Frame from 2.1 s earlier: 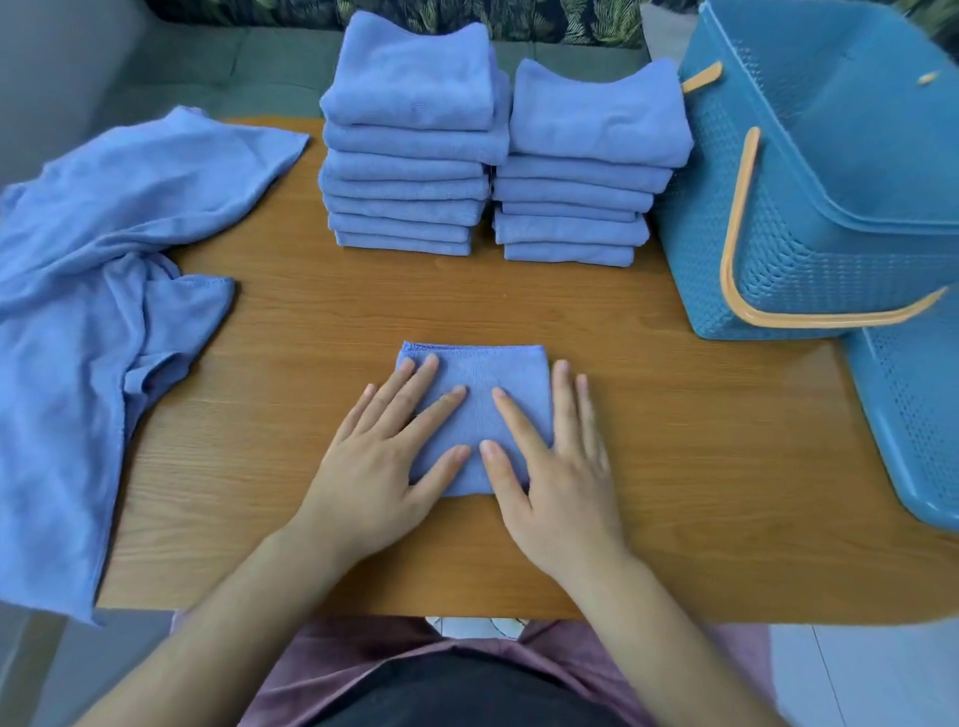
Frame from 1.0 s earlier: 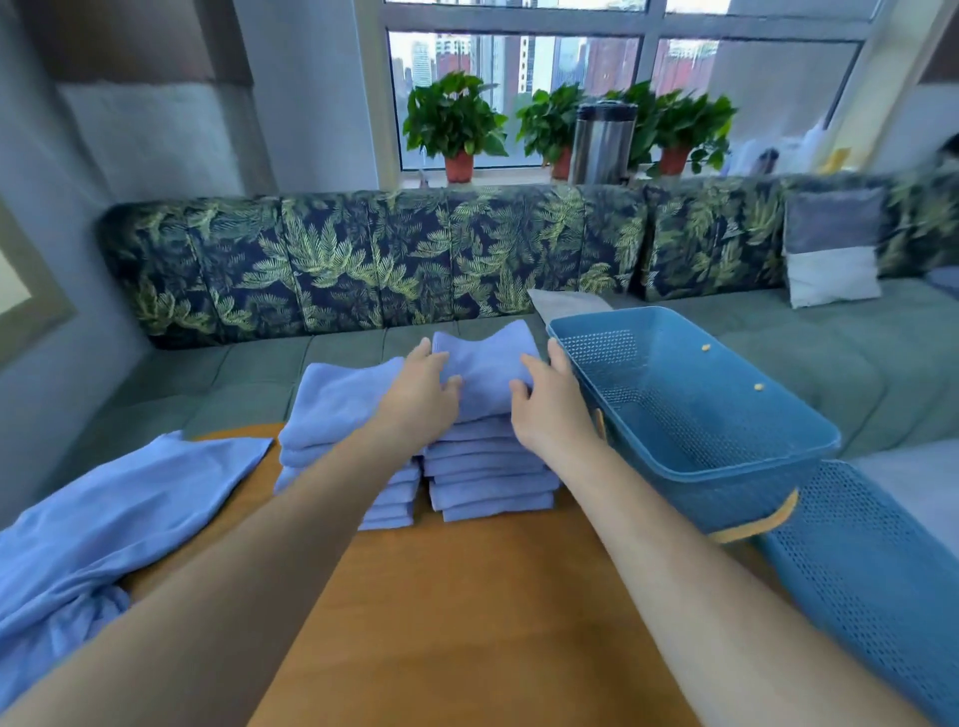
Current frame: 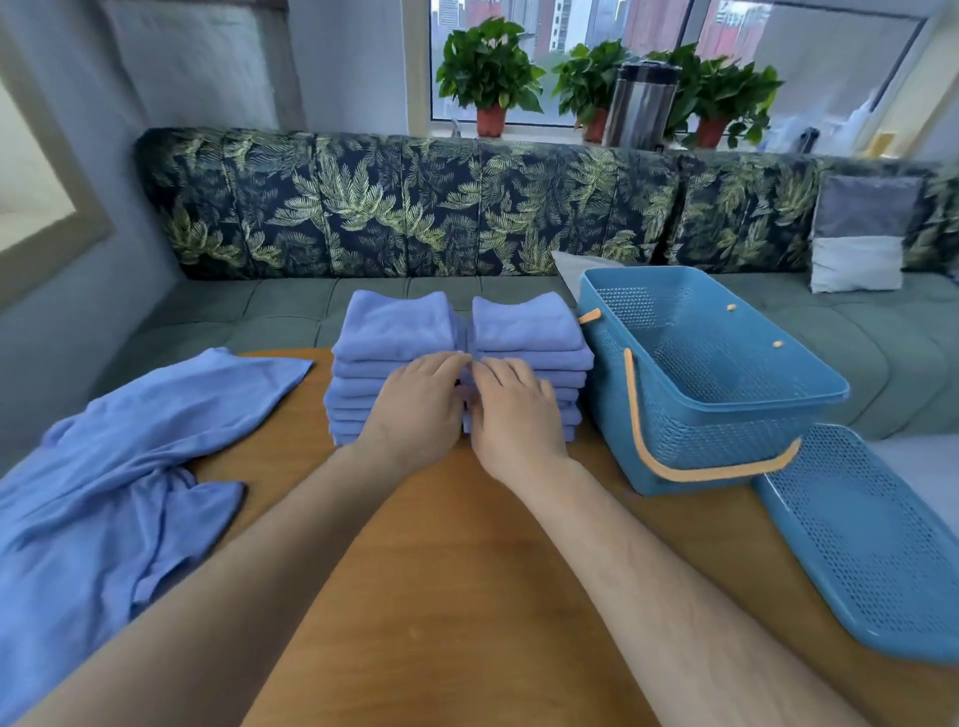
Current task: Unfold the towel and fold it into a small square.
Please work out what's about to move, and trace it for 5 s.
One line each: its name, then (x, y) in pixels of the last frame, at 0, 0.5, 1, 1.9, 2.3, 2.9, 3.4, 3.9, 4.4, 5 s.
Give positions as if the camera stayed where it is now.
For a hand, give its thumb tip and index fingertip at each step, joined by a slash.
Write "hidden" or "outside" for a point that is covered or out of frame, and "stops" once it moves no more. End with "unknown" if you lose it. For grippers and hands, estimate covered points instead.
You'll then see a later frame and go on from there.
blue towel: (97, 480) (97, 480) (57, 573) (136, 535) (85, 587) (119, 555) (242, 421) (427, 450) (490, 515) (470, 381)
left hand: (453, 393)/(464, 377) (150, 550)/(152, 501) (82, 504)/(101, 506) (121, 484)/(100, 502) (15, 421)/outside outside outside (185, 239)/(194, 227) (300, 278)/(305, 223) (260, 307)/(263, 315)
right hand: (476, 400)/(473, 371) (185, 517)/(175, 501) (160, 512)/(160, 508) (206, 531)/(234, 531) (198, 421)/(229, 418) (252, 344)/(249, 360) (410, 275)/(409, 247) (621, 304)/(610, 307) (732, 347)/(731, 295) (670, 341)/(662, 352)

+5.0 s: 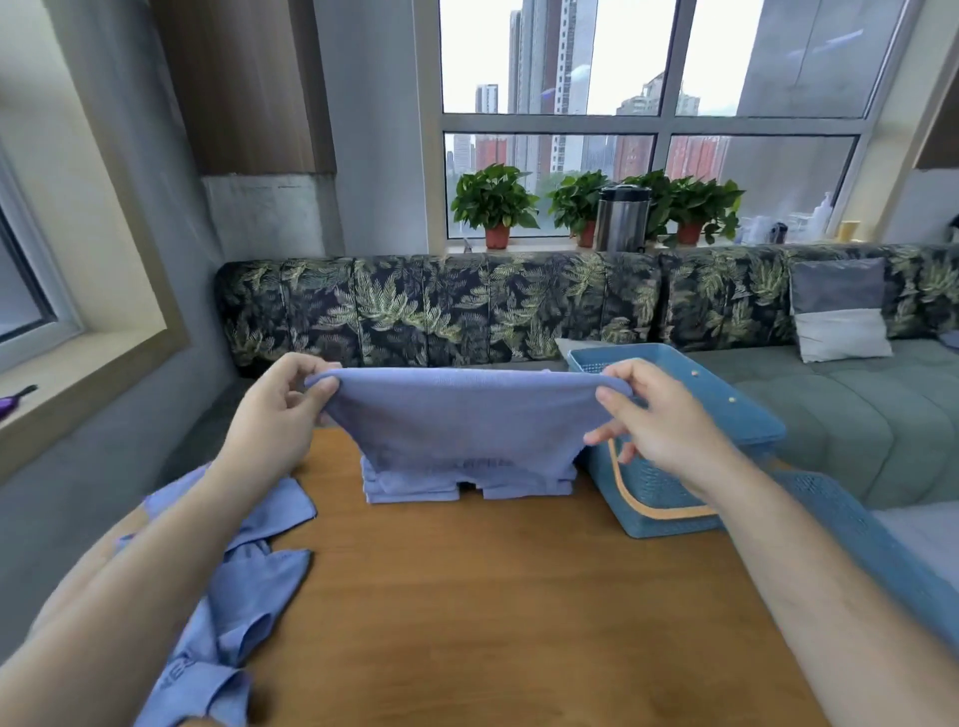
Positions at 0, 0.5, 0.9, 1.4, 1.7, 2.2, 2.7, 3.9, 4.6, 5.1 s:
blue towel: (469, 423) (480, 569) (481, 572) (489, 605) (489, 650) (491, 690) (491, 676) (490, 686) (488, 652) (488, 656)
left hand: (330, 379)/(333, 383) (375, 608)/(373, 617) (382, 610)/(381, 628) (485, 625)/(475, 591) (485, 688)/(479, 637) (420, 566)/(407, 551) (410, 551)/(411, 555) (388, 579)/(393, 569) (389, 502)/(387, 485) (414, 608)/(411, 594)
right hand: (606, 388)/(602, 396) (593, 608)/(588, 608) (594, 609)/(595, 628) (509, 617)/(515, 585) (508, 694)/(514, 641) (550, 541)/(553, 536) (564, 524)/(556, 513) (575, 551)/(565, 542) (569, 554)/(566, 514) (574, 579)/(563, 560)

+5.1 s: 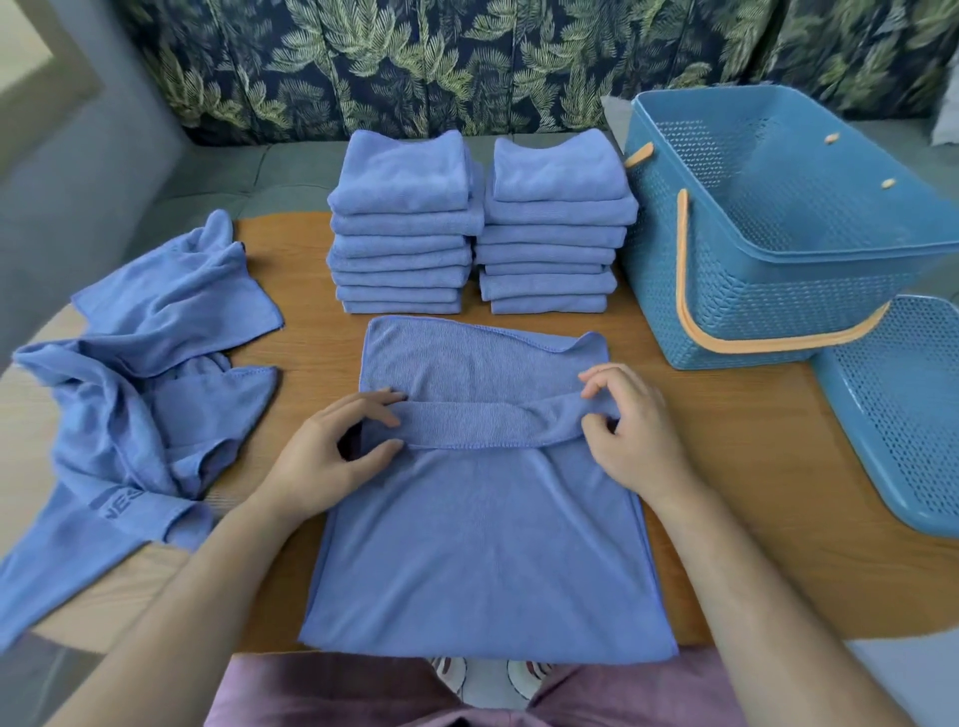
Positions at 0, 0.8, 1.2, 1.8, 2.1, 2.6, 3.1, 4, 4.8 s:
blue towel: (487, 495) (486, 497) (486, 491) (489, 497) (488, 500) (484, 497) (485, 497) (460, 183) (484, 473)
left hand: (400, 444)/(396, 427) (360, 372)/(361, 379) (374, 358)/(373, 362) (372, 368)/(375, 350) (374, 356)/(376, 350) (374, 350)/(371, 348) (360, 356)/(363, 352) (147, 4)/outside (306, 477)/(314, 488)
right hand: (597, 417)/(586, 396) (594, 425)/(579, 377) (599, 383)/(594, 392) (621, 370)/(631, 389) (598, 362)/(606, 374) (594, 359)/(600, 367) (608, 363)/(607, 360) outside (680, 475)/(671, 474)

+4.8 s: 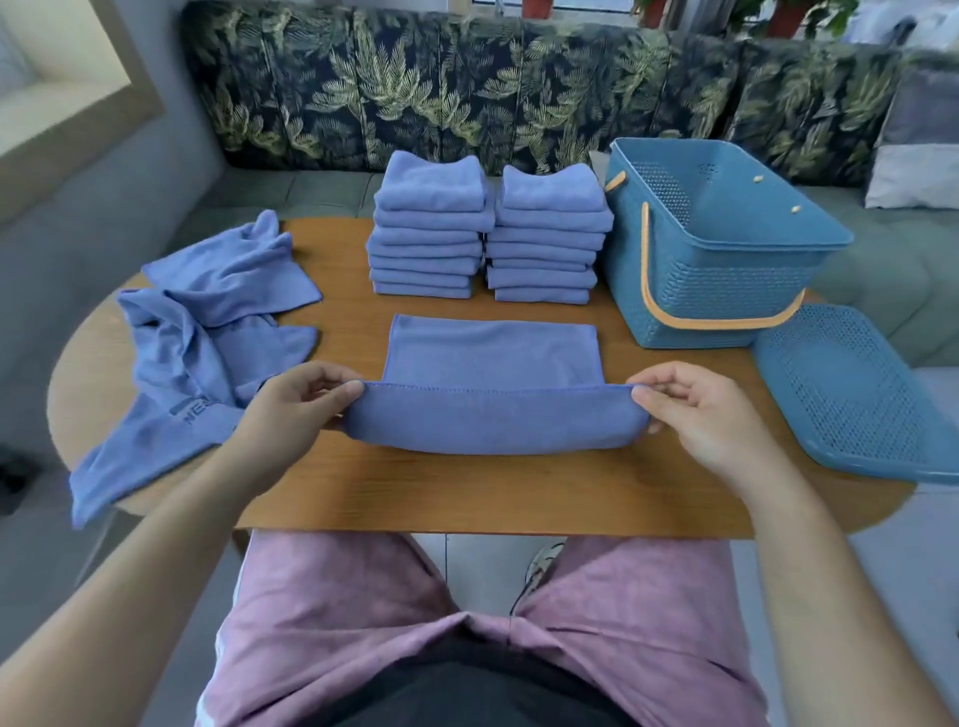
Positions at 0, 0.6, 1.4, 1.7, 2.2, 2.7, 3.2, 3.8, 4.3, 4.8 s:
blue towel: (493, 387) (492, 368) (492, 368) (485, 366) (492, 382) (498, 388) (498, 384) (496, 443) (497, 407) (492, 397)
left hand: (355, 385)/(362, 392) (394, 299)/(393, 298) (453, 347)/(447, 318) (441, 341)/(434, 312) (466, 354)/(451, 362) (453, 374)/(462, 360) (436, 436)/(441, 431) (421, 533)/(435, 516) (438, 382)/(448, 381) (461, 363)/(457, 353)
right hand: (638, 395)/(631, 392) (592, 321)/(587, 321) (523, 354)/(538, 329) (532, 353)/(548, 326) (519, 366)/(504, 350) (536, 394)/(533, 371) (522, 471)/(514, 462) (559, 531)/(544, 512) (568, 404)/(544, 404) (525, 382)/(532, 350)

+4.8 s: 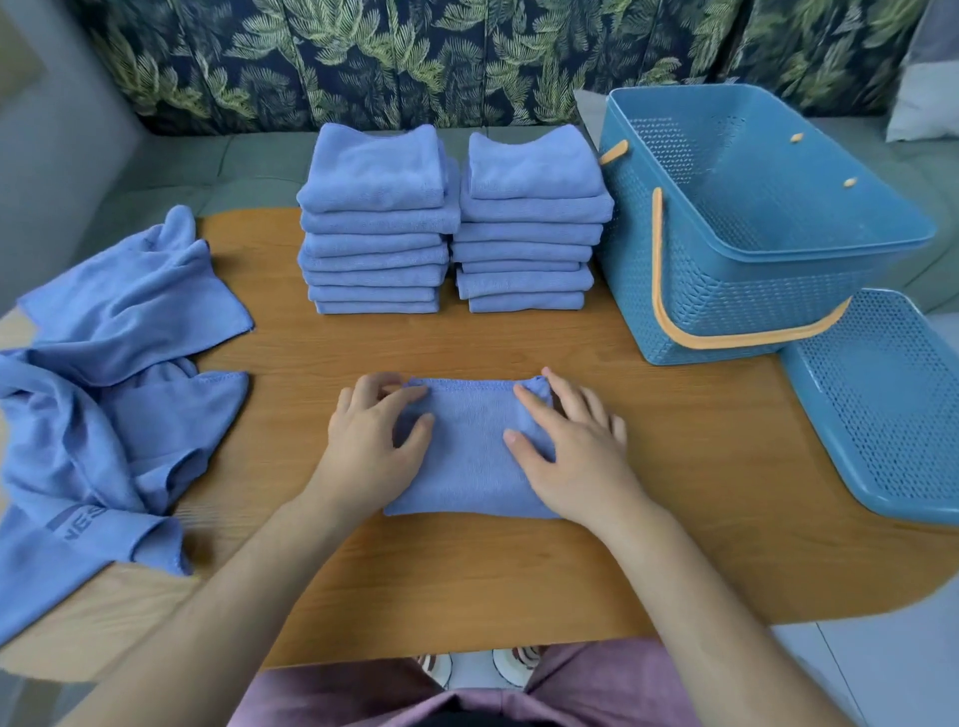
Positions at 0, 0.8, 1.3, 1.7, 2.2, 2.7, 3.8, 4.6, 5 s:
blue towel: (472, 447) (477, 452) (496, 296) (532, 103) (528, 167) (533, 148) stops
blue towel: (82, 450) (82, 450) (82, 450) (82, 450) (82, 450) (82, 450) (112, 443) (192, 425) (331, 475)
left hand: (429, 417)/(424, 395) (436, 475)/(420, 431) (439, 307)/(437, 246) (486, 105)/(485, 79) (490, 261)/(510, 205) (445, 241)/(456, 205) (58, 406)/(79, 395) (231, 346)/(238, 375) (337, 256)/(337, 283)
right hand: (512, 433)/(517, 385) (525, 482)/(527, 441) (556, 315)/(555, 256) (590, 113)/(593, 90) (533, 257)/(540, 189) (468, 235)/(460, 226) (105, 373)/(149, 410) (253, 299)/(262, 318) (335, 309)/(375, 287)

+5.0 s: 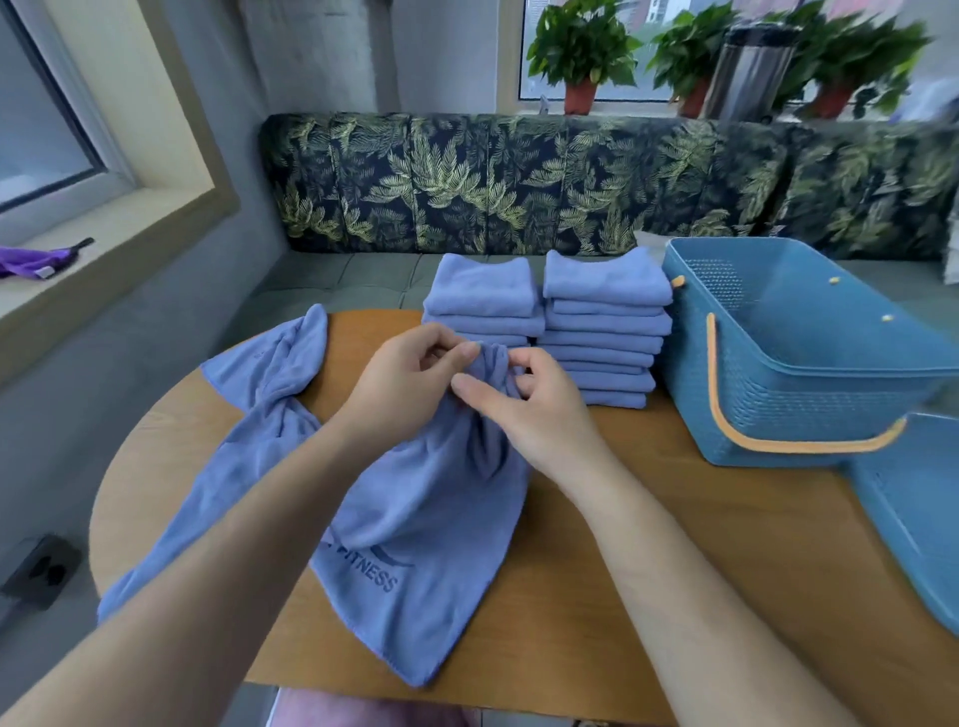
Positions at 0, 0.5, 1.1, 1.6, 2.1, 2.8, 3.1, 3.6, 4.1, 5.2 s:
blue towel: (442, 510) (513, 511) (522, 531) (534, 515) (525, 471) (539, 294) (561, 381) (550, 337) (527, 492) (528, 573)
left hand: (469, 344)/(465, 363) (518, 429)/(508, 431) (547, 440)/(552, 454) (553, 398)/(537, 419) (407, 340)/(411, 352) (296, 68)/(268, 69) (349, 191)/(343, 137) (376, 204)/(374, 209) (400, 546)/(412, 547) (490, 508)/(488, 486)
right hand: (466, 380)/(491, 368) (560, 371)/(574, 361) (568, 427)/(580, 425) (579, 419)/(592, 409) (670, 415)/(672, 407) (839, 54)/(801, 105) (818, 232)/(819, 158) (755, 206)/(738, 212) (666, 558)/(646, 552) (590, 532)/(580, 505)

